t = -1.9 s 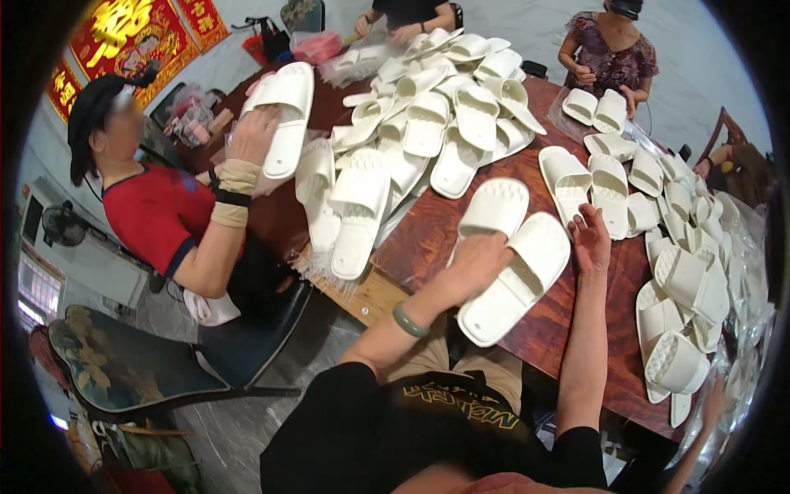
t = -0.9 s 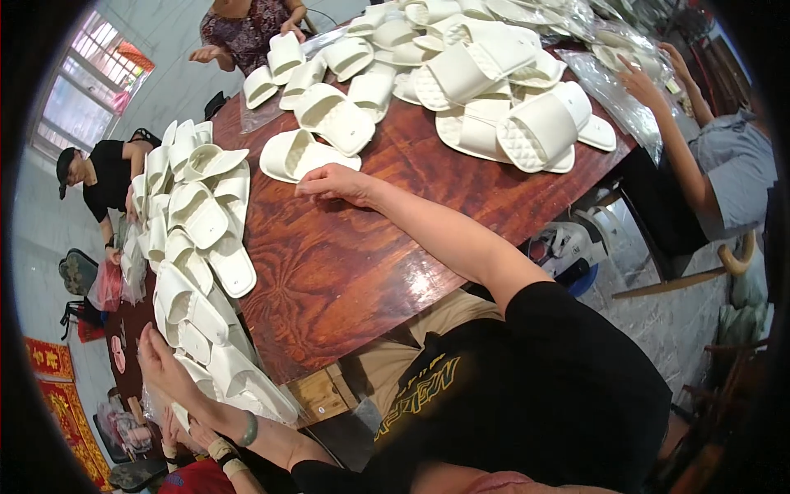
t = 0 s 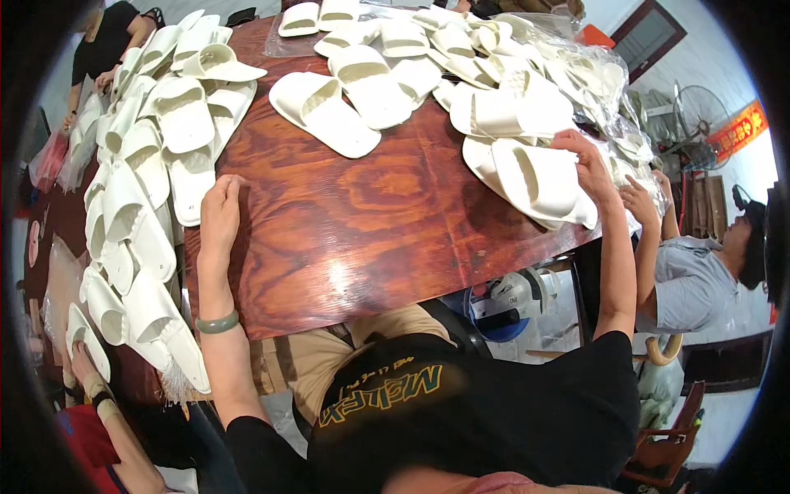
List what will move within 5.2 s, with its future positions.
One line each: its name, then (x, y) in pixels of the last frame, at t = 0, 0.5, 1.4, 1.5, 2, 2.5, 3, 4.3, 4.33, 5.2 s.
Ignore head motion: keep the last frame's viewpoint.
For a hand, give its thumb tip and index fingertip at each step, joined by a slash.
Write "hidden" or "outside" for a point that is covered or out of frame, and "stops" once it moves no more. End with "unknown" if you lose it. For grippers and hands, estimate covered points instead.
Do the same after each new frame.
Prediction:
pair of white slippers: (531, 180) (472, 186) (350, 250) (350, 250) (350, 250) (359, 252) (354, 245) stops
thin clear plastic loop fastener: hidden hidden hidden hidden hidden hidden (296, 167) (276, 208) (276, 208) (274, 201)
left hand: (238, 178)/(243, 182) (249, 178)/(249, 186) (381, 307)/(418, 288) (396, 303)/(431, 278) (327, 267)/(328, 238) (268, 184)/(267, 196) (284, 178)/(287, 195) (267, 205)/(268, 207) (265, 206)/(266, 208) (261, 222)/(266, 217)
right hand: (553, 160)/(548, 151) (489, 170)/(482, 157) (415, 287)/(399, 268) (422, 299)/(393, 281) (439, 288)/(431, 281) (382, 253)/(369, 237) (365, 241)/(365, 235) (405, 265)/(390, 251) (410, 267)/(393, 251) (394, 299)/(380, 277)

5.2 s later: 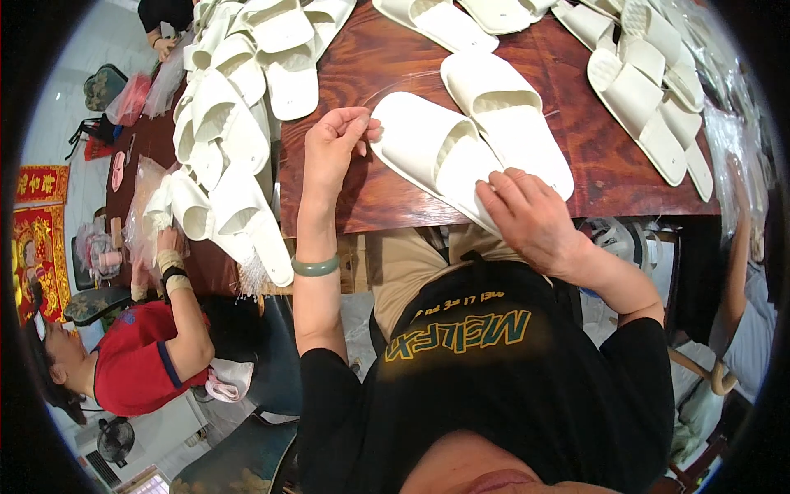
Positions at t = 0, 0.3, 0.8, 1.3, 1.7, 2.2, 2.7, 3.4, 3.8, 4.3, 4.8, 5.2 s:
thin clear plastic loop fastener: (380, 96) (371, 114) (406, 96) (439, 81) (433, 65) (426, 58) (410, 58) (407, 52) (413, 57) (413, 54) (406, 53) (404, 58)
left hand: (365, 116)/(371, 112) (357, 121)/(359, 107) (397, 53)/(405, 41) (431, 55)/(438, 50) (430, 52)/(441, 51) (419, 42)/(428, 38) (400, 41)/(409, 34) (386, 46)/(398, 42) (392, 49)/(398, 40) (391, 48)/(395, 42) (383, 46)/(397, 49) (383, 46)/(396, 58)
right hand: (501, 211)/(490, 182) (479, 232)/(469, 204) (481, 225)/(471, 201) (521, 147)/(518, 137) (509, 126)/(498, 112) (504, 119)/(490, 107) (438, 63)/(436, 42) (425, 41)/(415, 40) (427, 35)/(419, 34) (428, 37)/(421, 42) (422, 45)/(419, 45) (420, 54)/(423, 55)

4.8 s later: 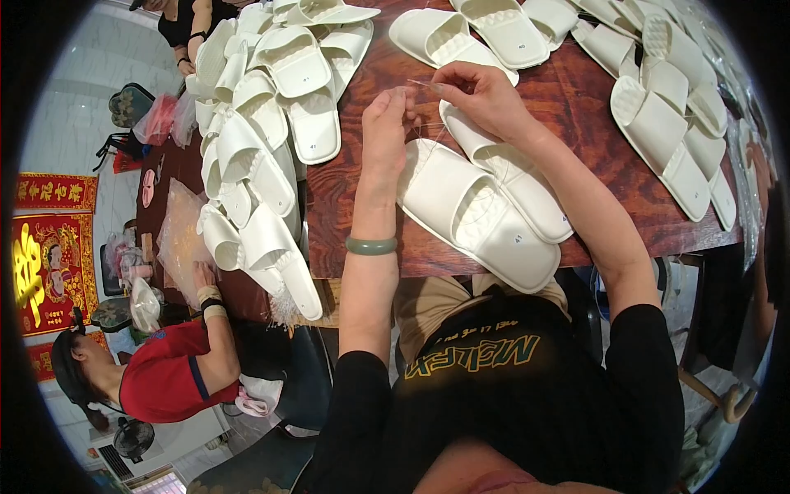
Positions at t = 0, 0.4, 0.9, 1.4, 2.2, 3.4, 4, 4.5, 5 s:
thin clear plastic loop fastener: (422, 96) (421, 101) (422, 102) (428, 95) (421, 90) (453, 77) (454, 68) (455, 75) (457, 75)
left hand: (399, 89)/(414, 91) (399, 89)/(413, 100) (406, 91)/(416, 101) (417, 89)/(422, 92) (416, 90)/(423, 89) (443, 77)/(441, 79) (446, 74)/(445, 76) (447, 80)/(445, 80) (447, 81)/(444, 82)
right hand: (437, 89)/(435, 87) (436, 98)/(440, 97) (435, 94)/(434, 97) (440, 91)/(444, 95) (431, 92)/(428, 91) (466, 79)/(468, 83) (463, 70)/(466, 74) stops

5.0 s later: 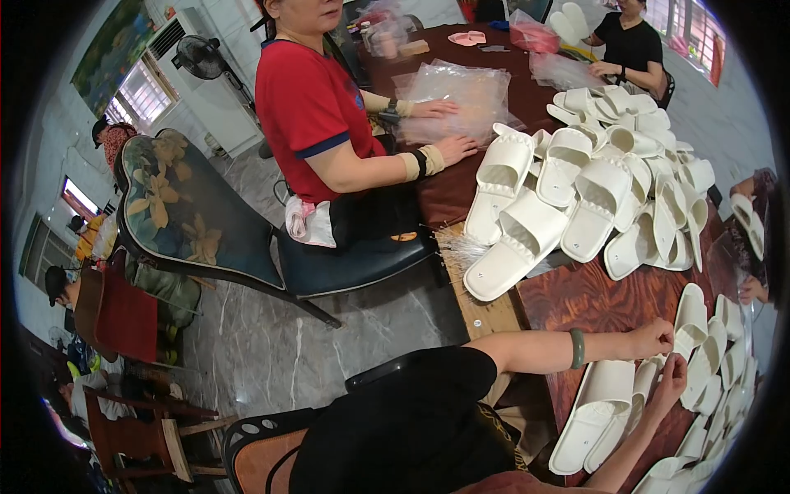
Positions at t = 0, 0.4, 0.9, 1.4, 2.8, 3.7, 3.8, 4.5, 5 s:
thin clear plastic loop fastener: (671, 353) (671, 355) (669, 352) (668, 355) (662, 354) (659, 325) (662, 337) (661, 335) (660, 356)
left hand: (668, 348)/(667, 346) (669, 351)/(668, 349) (667, 349)/(666, 346) (668, 349)/(666, 348) (665, 349)/(665, 348) (660, 321)/(659, 323) (661, 330)/(659, 331) (661, 332)/(658, 333) (662, 350)/(661, 351)
right hand: (673, 355)/(669, 358) (673, 358)/(668, 360) (671, 357)/(666, 358) (671, 358)/(667, 359) (665, 357)/(664, 356) (658, 332)/(659, 333) (660, 347)/(659, 349) (660, 342)/(661, 344) (663, 358)/(662, 359)

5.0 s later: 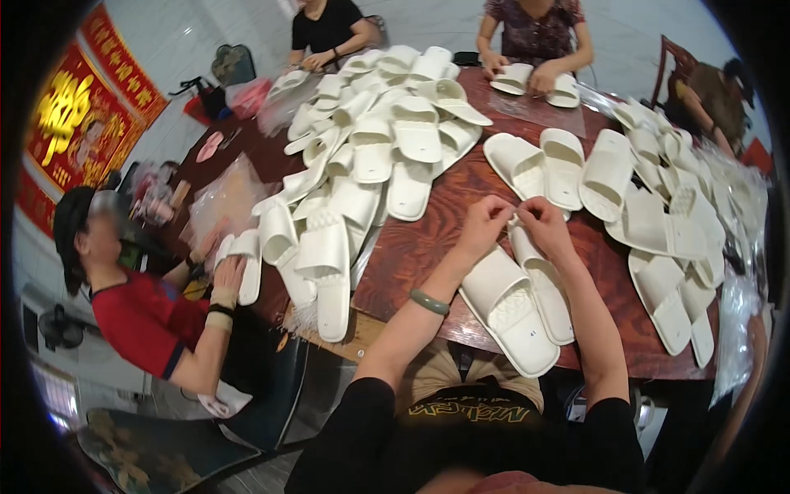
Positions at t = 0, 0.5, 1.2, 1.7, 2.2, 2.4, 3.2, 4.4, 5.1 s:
pair of white slippers: (521, 299) (521, 299) (521, 299) (508, 287) (389, 214) (345, 166) (332, 186) stops
left hand: (511, 208)/(512, 209) (504, 201)/(506, 202) (360, 393)/(368, 388) (524, 277)/(496, 285) (374, 204)/(368, 222) (329, 145)/(331, 156) (498, 171)/(510, 197) (488, 203)/(484, 207) (503, 215)/(501, 217)
right hand: (518, 211)/(520, 212) (515, 209)/(516, 212) (535, 189)/(530, 195) (517, 215)/(518, 221) (519, 206)/(521, 208) (513, 216)/(514, 215) (499, 209)/(473, 214) (575, 176)/(562, 167) (516, 207)/(508, 200)

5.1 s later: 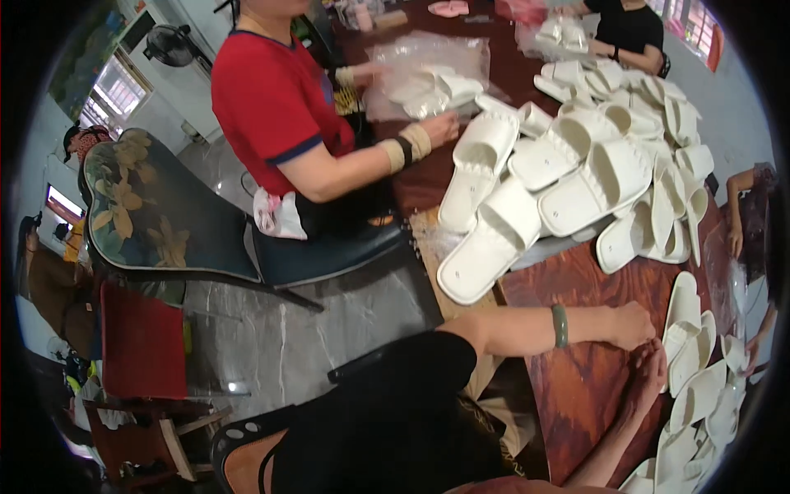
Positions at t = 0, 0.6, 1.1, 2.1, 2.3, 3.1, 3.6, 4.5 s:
left hand: (642, 341)/(638, 339) (643, 340)/(635, 333) (642, 339)/(633, 329) (642, 321)/(633, 311) (642, 325)/(633, 318) (611, 299)/(613, 294) (440, 389)/(458, 372) (422, 363)/(429, 339)
right hand: (655, 350)/(655, 337) (682, 371)/(683, 356) (682, 370)/(684, 355) (685, 368)/(688, 353) (683, 374)/(686, 360) (668, 360)/(662, 355) (670, 351)/(665, 346) (609, 392)/(613, 387)

